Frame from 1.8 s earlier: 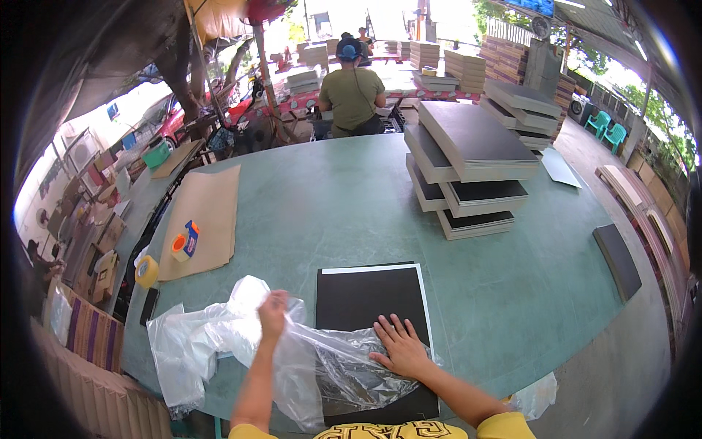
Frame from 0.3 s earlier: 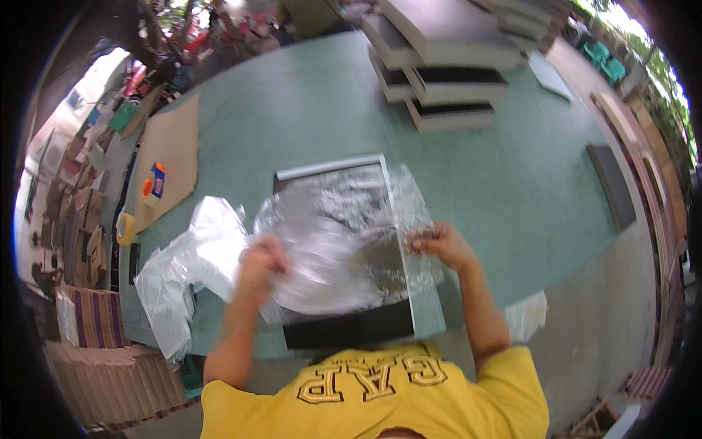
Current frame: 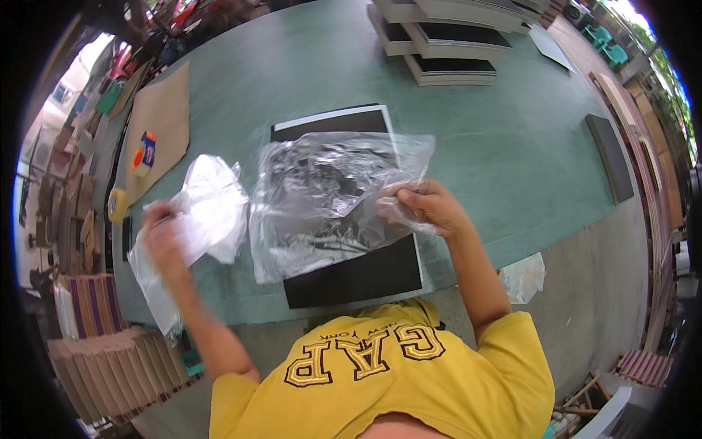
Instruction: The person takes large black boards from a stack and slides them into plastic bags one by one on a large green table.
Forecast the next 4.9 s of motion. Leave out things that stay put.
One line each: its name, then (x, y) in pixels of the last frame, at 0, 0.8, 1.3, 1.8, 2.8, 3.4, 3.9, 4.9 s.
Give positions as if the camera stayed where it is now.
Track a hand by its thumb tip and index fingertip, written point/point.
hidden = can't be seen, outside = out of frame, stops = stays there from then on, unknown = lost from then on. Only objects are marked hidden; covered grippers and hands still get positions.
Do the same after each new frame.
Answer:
clear plastic bag: (335, 200) (329, 197) (332, 198) (298, 180) (327, 210) (369, 214) (284, 211) (338, 136)
clear plastic bag: hidden hidden hidden hidden hidden (260, 233) (263, 225) (268, 215)
left hand: (185, 221)/(190, 212) (359, 212)/(349, 208) (364, 214)/(351, 211) (301, 208)/(294, 191) (267, 278)/(268, 272) (304, 307)/(305, 303) (233, 251)/(229, 251) (285, 139)/(292, 136)
right hand: (397, 195)/(390, 199) (388, 192)/(383, 193) (396, 204)/(400, 209) (368, 198)/(370, 193) (416, 220)/(415, 214) (377, 180)/(377, 166) (361, 216)/(354, 210) (396, 117)/(390, 115)

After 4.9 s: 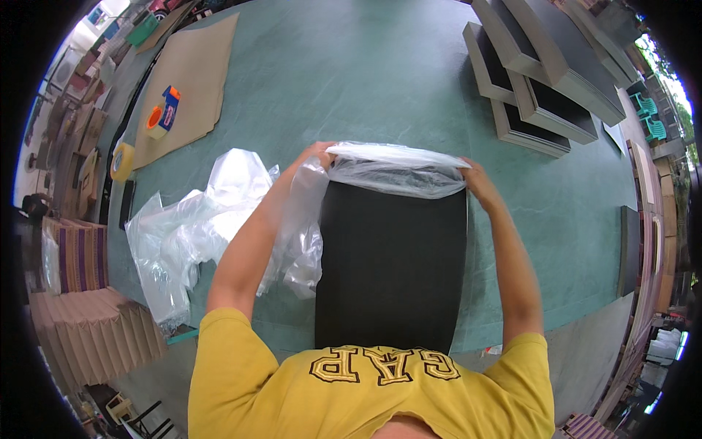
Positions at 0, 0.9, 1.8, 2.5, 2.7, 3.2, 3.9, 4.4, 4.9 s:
black board with white back: (393, 255) (393, 255) (387, 261) (397, 268) (399, 278) (387, 273) (371, 283) (411, 336) (522, 261)
clear plastic bag: (397, 168) (429, 331) (392, 166) (410, 145) (422, 159) (393, 262) (371, 296) (407, 365) (523, 264)
clear plastic bag: (298, 236) hidden (307, 241) (265, 241) (262, 266) (274, 289) (270, 314) (283, 366) (291, 302)
left hand: (337, 154)/(345, 150) (314, 219)/(334, 195) (311, 162)/(329, 142) (281, 135)/(282, 114) (265, 153)/(279, 123) (337, 304)/(328, 281) (293, 338)/(298, 330) (348, 389)/(364, 391) (285, 319)/(288, 312)
right hand: (464, 168)/(456, 160) outside (457, 169)/(453, 156) (515, 157)/(512, 130) (536, 173)/(521, 141) (421, 314)/(430, 290) (448, 351)/(449, 339) (423, 356)/(421, 337) (528, 308)/(534, 307)

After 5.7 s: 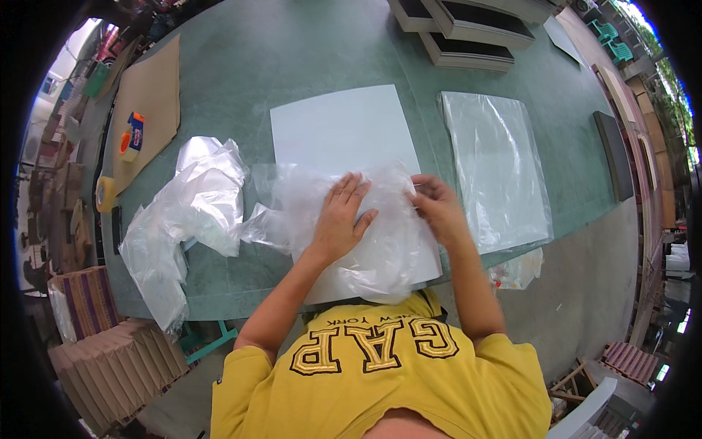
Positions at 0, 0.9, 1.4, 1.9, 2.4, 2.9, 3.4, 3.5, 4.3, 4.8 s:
black board with white back: (351, 181) (351, 181) (351, 181) (351, 181) (351, 181) (351, 181) (358, 193) (358, 193) (357, 187) (394, 200)
clear plastic bag: (356, 228) (354, 220) (351, 211) (373, 204) (370, 255) (387, 207) (342, 109) (342, 109) (349, 83) (405, 148)
left hand: (369, 209)/(363, 182) (368, 210)/(359, 182) (316, 195)/(312, 198) (342, 212)/(347, 207) (282, 251)/(292, 246) (306, 286)/(302, 282) (260, 128)/(273, 105) (262, 124)/(274, 106) (235, 110)/(248, 102) (288, 256)/(289, 253)
right hand: (419, 191)/(418, 179) (429, 218)/(433, 220) (434, 189)/(429, 200) (389, 197)/(383, 177) (425, 276)/(405, 270) (447, 131)/(441, 116) (408, 94)/(395, 84) (406, 92)/(396, 85) (444, 61)/(425, 60) (447, 215)/(455, 209)

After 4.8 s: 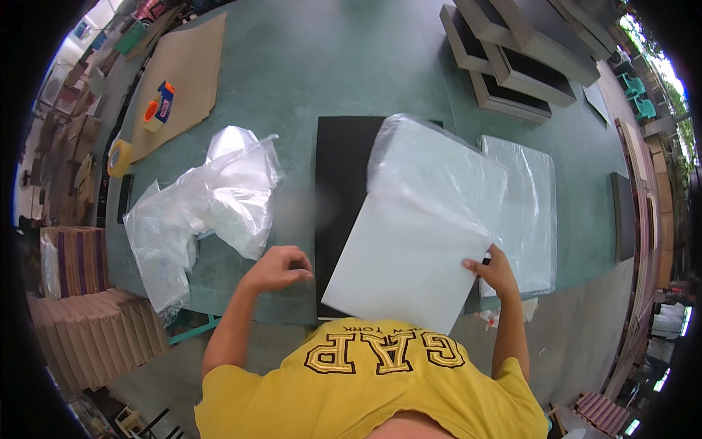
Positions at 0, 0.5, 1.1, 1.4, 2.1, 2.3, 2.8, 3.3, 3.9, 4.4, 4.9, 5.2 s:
black board with white back: (417, 228) (397, 227) (393, 227) (391, 234) (518, 216) (512, 215) (519, 218) stops
clear plastic bag: (437, 181) (396, 171) (392, 224) (390, 236) (519, 216) (512, 215) (519, 218) stops
clear plastic bag: hidden hidden hidden hidden hidden hidden hidden hidden hidden (174, 124) (352, 236) (357, 213)
left hand: (309, 267)/(310, 265) (386, 206)/(389, 199) (312, 314)/(314, 301) (307, 325)/(311, 320) (378, 348)/(393, 349) (384, 342)/(397, 343) (373, 336)/(385, 336) (292, 364)/(297, 349) (249, 233)/(240, 195) (201, 195)/(205, 188) (300, 173)/(298, 175) (377, 234)/(376, 205)
right hand: (465, 252)/(472, 247) (443, 205)/(456, 177) (457, 304)/(459, 287) (450, 350)/(453, 341) (528, 263)/(527, 257) (519, 263)/(515, 257) (518, 273)/(513, 268) outside/(480, 427) (365, 351)/(352, 328) (363, 295)/(360, 264) (420, 212)/(400, 205) (412, 227)/(406, 224)

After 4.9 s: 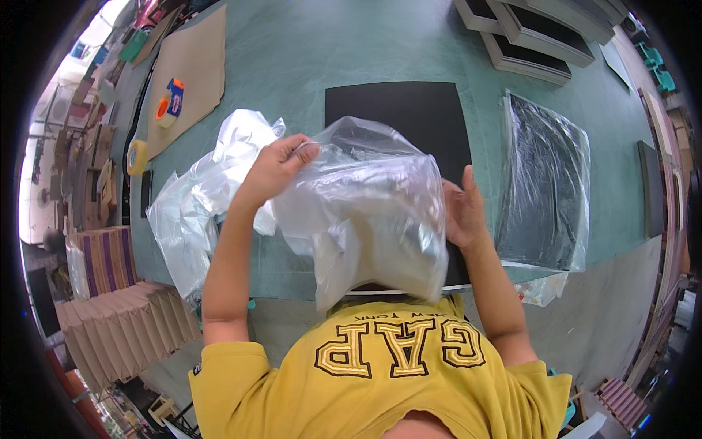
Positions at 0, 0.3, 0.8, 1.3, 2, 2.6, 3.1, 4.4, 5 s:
clear plastic bag: (367, 209) (373, 185) (368, 189) (386, 215) (389, 194) (398, 175) (402, 177) (360, 189) (417, 276)
clear plastic bag: hidden hidden hidden hidden (308, 222) (313, 218) (310, 227) (263, 241) (269, 304)
left hand: (309, 148)/(308, 150) (394, 206)/(392, 175) (430, 180)/(423, 161) (333, 162)/(332, 161) (391, 215)/(384, 214) (389, 217)/(382, 216) (377, 223)/(371, 222) (402, 233)/(400, 212) (352, 264)/(366, 264)
right hand: (437, 180)/(417, 174) (431, 198)/(425, 195) (419, 229)/(430, 234) (473, 201)/(469, 191) (449, 199)/(439, 199) (458, 163)/(455, 163) (465, 183)/(458, 180) (438, 185)/(444, 156) (443, 258)/(417, 230)

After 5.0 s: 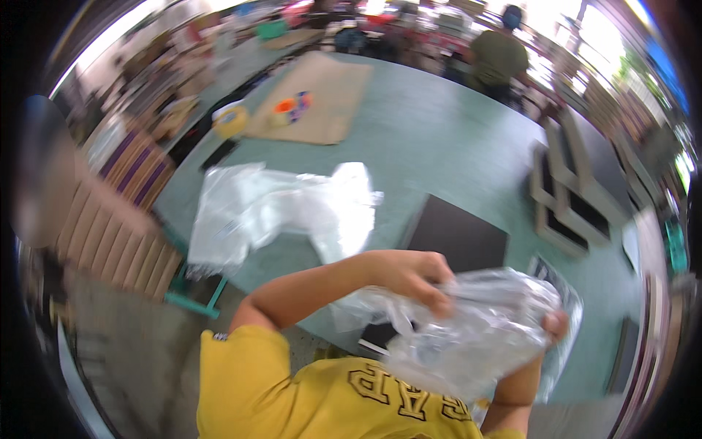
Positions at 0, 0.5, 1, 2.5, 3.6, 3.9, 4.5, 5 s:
black board: (450, 258) (450, 258) (450, 258) (449, 280) (452, 297) (444, 303) (429, 298) (435, 305)
clear plastic bag: (472, 329) (467, 287) (380, 291) (465, 220) (449, 266) (442, 268) (418, 300) (426, 298)
clear plastic bag: (356, 311) hidden hidden (376, 243) (316, 276) (329, 275) (286, 291) (335, 314)
left hand: (452, 301)/(448, 310) (423, 271)/(429, 278) (360, 273)/(358, 270) (418, 200)/(427, 195) (415, 305)/(412, 284) (408, 302)/(407, 295) (323, 345)/(325, 345) (417, 384)/(428, 363)
right hand: (486, 326)/(472, 307) (470, 285)/(467, 275) (458, 356)/(457, 346) (510, 249)/(507, 239) (449, 325)/(460, 315) (470, 325)/(474, 309) (448, 398)/(450, 395) (449, 382)/(453, 375)

